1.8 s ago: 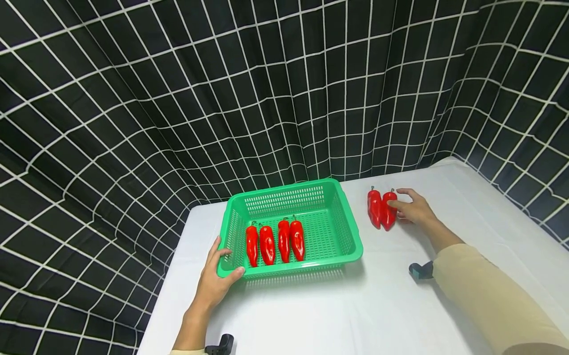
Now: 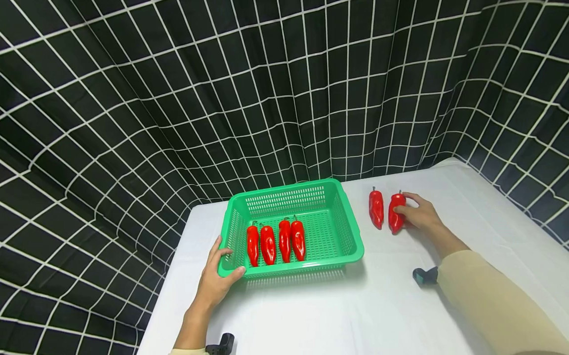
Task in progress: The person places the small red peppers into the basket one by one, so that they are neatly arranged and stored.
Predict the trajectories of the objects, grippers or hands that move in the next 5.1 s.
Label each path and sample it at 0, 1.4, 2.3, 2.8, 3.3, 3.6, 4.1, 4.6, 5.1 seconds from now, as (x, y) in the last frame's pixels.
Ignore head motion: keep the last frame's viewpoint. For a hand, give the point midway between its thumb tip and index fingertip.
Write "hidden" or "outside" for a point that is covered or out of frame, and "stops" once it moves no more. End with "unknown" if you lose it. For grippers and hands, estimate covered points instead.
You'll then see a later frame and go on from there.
small red pepper: (397, 212) (407, 212) (402, 218) (387, 218) (365, 217) (348, 216) (328, 217) (317, 222) (311, 226)
right hand: (408, 202) (418, 197) (412, 201) (397, 202) (374, 201) (356, 200) (333, 204) (320, 208) (312, 215)

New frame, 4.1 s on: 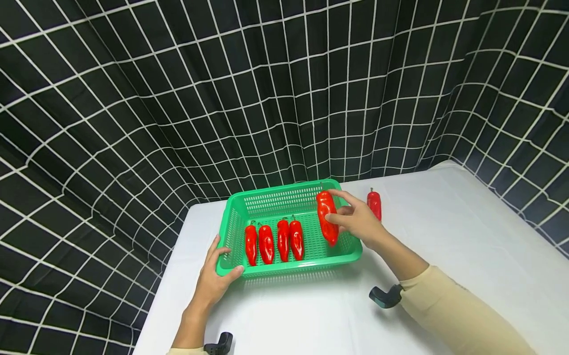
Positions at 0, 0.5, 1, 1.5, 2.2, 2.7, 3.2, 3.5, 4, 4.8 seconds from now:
small red pepper: (327, 217) (316, 222) (310, 226) (311, 230) (309, 238) stops
right hand: (332, 204) (319, 208) (311, 215) (311, 219) (314, 224) (309, 229) (309, 222) (317, 210) (340, 194) (375, 175)

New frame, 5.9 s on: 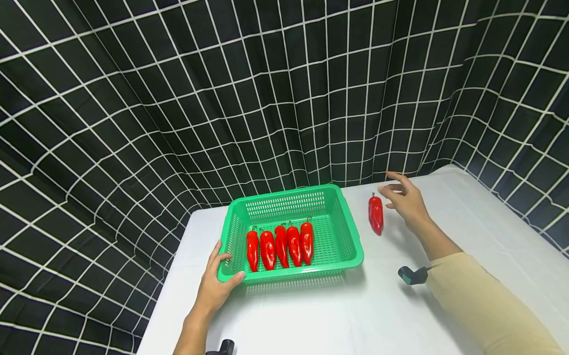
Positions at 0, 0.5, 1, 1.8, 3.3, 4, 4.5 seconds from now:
small red pepper: (375, 214) (375, 214) (375, 214) (376, 214) (392, 215) (389, 212) (379, 212)
right hand: (390, 179) (390, 187) (383, 195) (381, 203) (402, 202) (400, 198) (388, 196)

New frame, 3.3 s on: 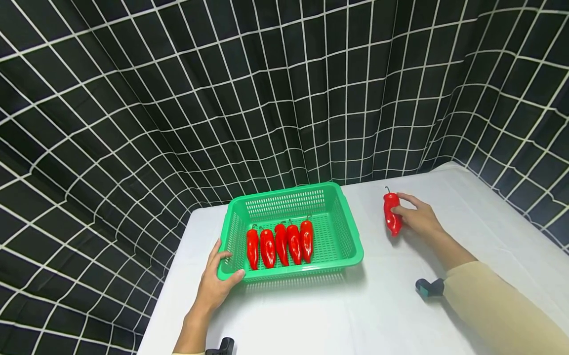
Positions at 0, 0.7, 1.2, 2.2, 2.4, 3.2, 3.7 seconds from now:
small red pepper: (392, 213) (388, 210) (379, 210) (344, 218) (337, 220) (330, 223) (314, 242)
right hand: (402, 200) (400, 196) (388, 194) (351, 203) (343, 207) (335, 210) (334, 213)

